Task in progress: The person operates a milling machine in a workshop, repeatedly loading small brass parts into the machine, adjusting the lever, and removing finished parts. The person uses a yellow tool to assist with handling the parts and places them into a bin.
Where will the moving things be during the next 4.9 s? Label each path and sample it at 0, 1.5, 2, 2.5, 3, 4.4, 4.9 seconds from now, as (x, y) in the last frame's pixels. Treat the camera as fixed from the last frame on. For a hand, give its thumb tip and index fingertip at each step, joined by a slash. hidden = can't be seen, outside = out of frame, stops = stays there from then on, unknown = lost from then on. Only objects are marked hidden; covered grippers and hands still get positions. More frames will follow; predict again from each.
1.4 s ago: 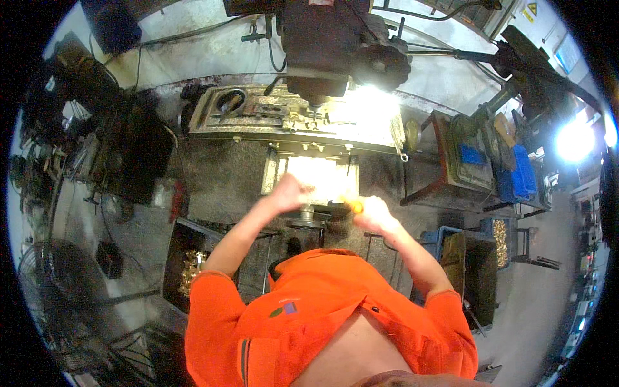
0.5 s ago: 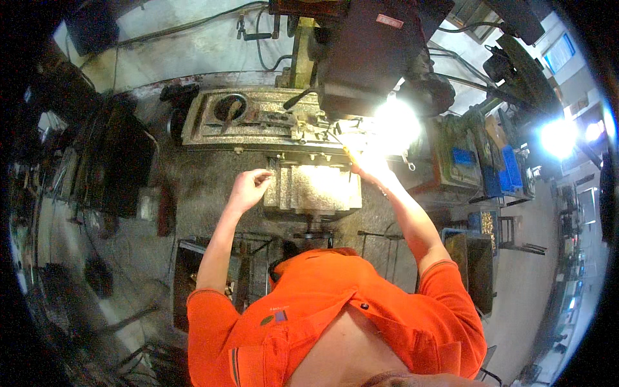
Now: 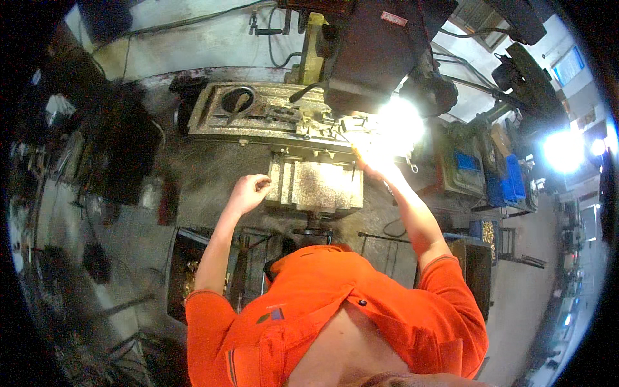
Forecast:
yellow air blow gun: (357, 153) (309, 213) (313, 224) stops
small brass fitting: hidden hidden (212, 272) (206, 262) (214, 228) (318, 129) (322, 126)
left hand: (269, 188)/(269, 181) (207, 269)/(200, 262) (219, 279)/(213, 279) (216, 273)/(214, 270) (210, 223)/(214, 223) (322, 135)/(315, 132) (324, 138)/(318, 131)
right hand: (358, 161)/(364, 164) (313, 219)/(309, 214) (334, 219)/(331, 216) (339, 234)/(337, 231) (355, 254)/(352, 246) (381, 264)/(379, 258) (373, 268)/(372, 262)

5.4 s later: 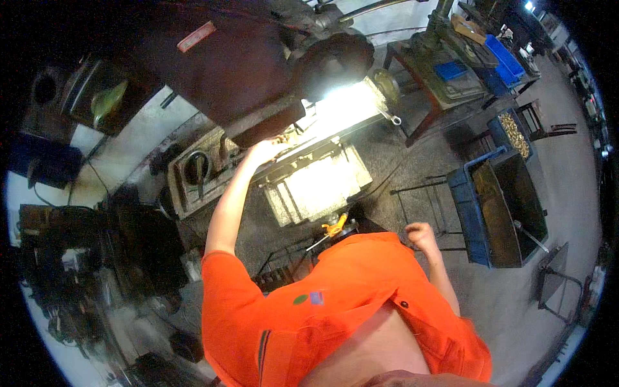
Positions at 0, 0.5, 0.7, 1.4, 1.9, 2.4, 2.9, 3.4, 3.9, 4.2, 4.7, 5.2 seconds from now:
long steel ring wrench: (384, 106) (384, 106) (384, 106) (384, 106) (384, 106) (384, 106) (384, 106) (379, 106) (413, 142) (396, 132) hidden hidden
left hand: (289, 144)/(280, 146) (269, 130)/(265, 137) (263, 134)/(260, 140) (267, 130)/(264, 135) (263, 132)/(260, 136) (262, 134)/(260, 137) (260, 137)/(257, 138) (274, 134)/(268, 131) unknown
right hand: (409, 234)/(407, 227) (308, 129)/(297, 130) (302, 142)/(292, 137) (305, 134)/(297, 128) (301, 142)/(292, 138) (297, 169)/(292, 158) (354, 135)/(354, 123) (380, 124)/(379, 127) (408, 188)/(400, 188) (412, 167)/(410, 167) (355, 88)/(351, 83) (347, 85)/(347, 79)

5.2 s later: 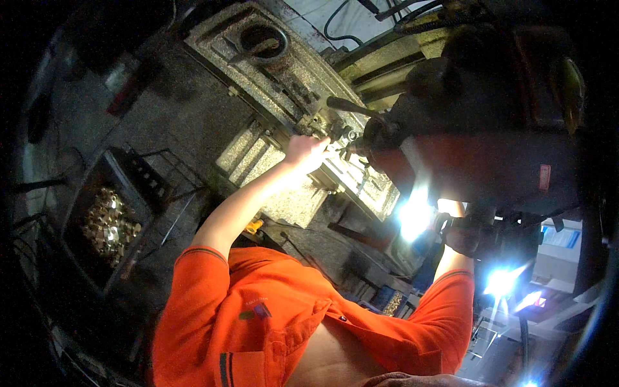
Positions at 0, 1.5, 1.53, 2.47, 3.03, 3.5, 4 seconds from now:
small brass fitting: (332, 141) (332, 145) (331, 145) (351, 160) stops
long steel ring wrench: hidden (378, 179) (377, 179) (391, 207) (392, 212) stops
green rotary switch knob: (568, 89) (568, 89) (568, 89) (568, 89) (498, 30) (520, 38) (549, 53)
left hand: (334, 156)/(324, 145) (327, 155)/(319, 143) (325, 154)/(318, 144) (252, 100)/(266, 89) (541, 81)/(572, 83) (560, 79)/(567, 69) (379, 65)/(398, 46)
right hand: (409, 194)/(413, 192) (388, 196)/(396, 201) (390, 194)/(398, 198) (376, 213)/(379, 215) (366, 236)/(372, 231) (406, 313)/(416, 306) outside/(456, 376)

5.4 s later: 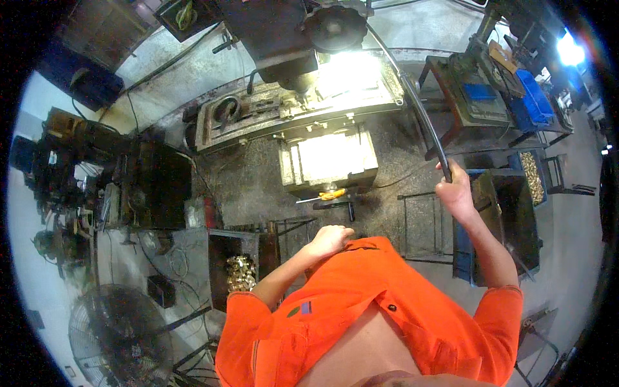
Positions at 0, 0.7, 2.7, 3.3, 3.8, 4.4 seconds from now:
long black feed lever: (416, 102) (414, 101) (414, 104) (403, 106) (396, 101) (389, 99)
left hand: (347, 241)/(349, 234) (331, 244)/(333, 238) (328, 238)/(327, 235) (326, 233)/(326, 228) (329, 235)/(327, 234) (328, 240)/(325, 237)
right hand: (442, 184)/(441, 169) (435, 181)/(436, 167) (424, 172)/(427, 165) (413, 168)/(414, 165) (408, 162)/(408, 160) (401, 155)/(401, 154)

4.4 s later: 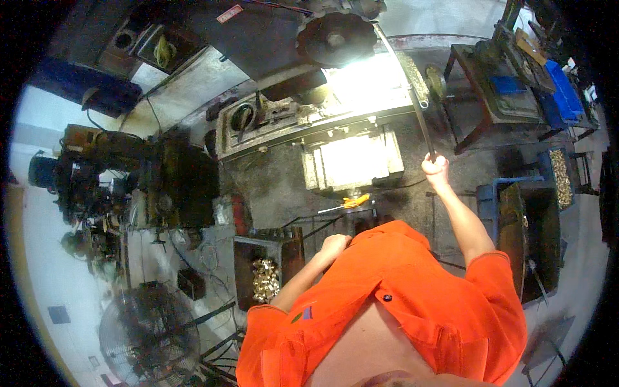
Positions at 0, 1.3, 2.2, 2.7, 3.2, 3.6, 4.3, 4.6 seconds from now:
yellow air blow gun: (355, 202) (355, 202) (355, 202) (355, 202) (354, 201) (377, 211) (363, 137) (358, 133)
long black feed lever: (413, 97) (396, 77) (500, 113) outside stops
left hand: (351, 246)/(348, 243) (259, 229)/(257, 219) (176, 29)/(162, 37) (249, 118)/(245, 126) (350, 206)/(344, 205) (363, 215)/(358, 208) (334, 196)/(337, 188) (313, 217)/(314, 209)
right hand: (427, 160)/(427, 159) (407, 126)/(415, 127) (545, 282)/(580, 248) (479, 223)/(477, 204) (427, 222)/(421, 208) (392, 226)/(381, 213) (374, 156)/(384, 150) (367, 151)/(377, 145)

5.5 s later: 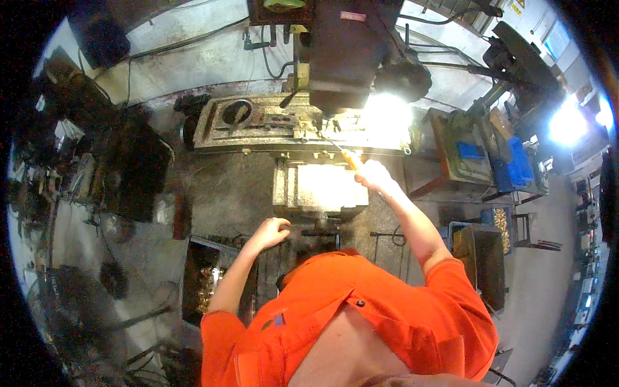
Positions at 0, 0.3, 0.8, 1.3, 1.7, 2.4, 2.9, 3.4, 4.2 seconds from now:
yellow air blow gun: (350, 159) (357, 177) (351, 223) (316, 227) (322, 226) stops
long steel ring wrench: (403, 137) (403, 137) (403, 137) (403, 137) (399, 137) (373, 141) (357, 136) (346, 142) (385, 111)
left hand: (288, 232)/(289, 224) (298, 221)/(298, 211) (322, 222)/(329, 212) (308, 233)/(305, 228) (304, 226)/(301, 221) (286, 223)/(284, 217) (284, 230)/(283, 224) (288, 229)/(289, 222) (272, 236)/(267, 229)
right hand: (357, 174)/(363, 172) (365, 196)/(367, 191) (365, 233)/(365, 232) (400, 163)/(399, 147) (398, 139)/(398, 142) (382, 177)/(383, 176) (370, 157)/(374, 155) (354, 172)/(358, 171) (375, 117)/(372, 116)

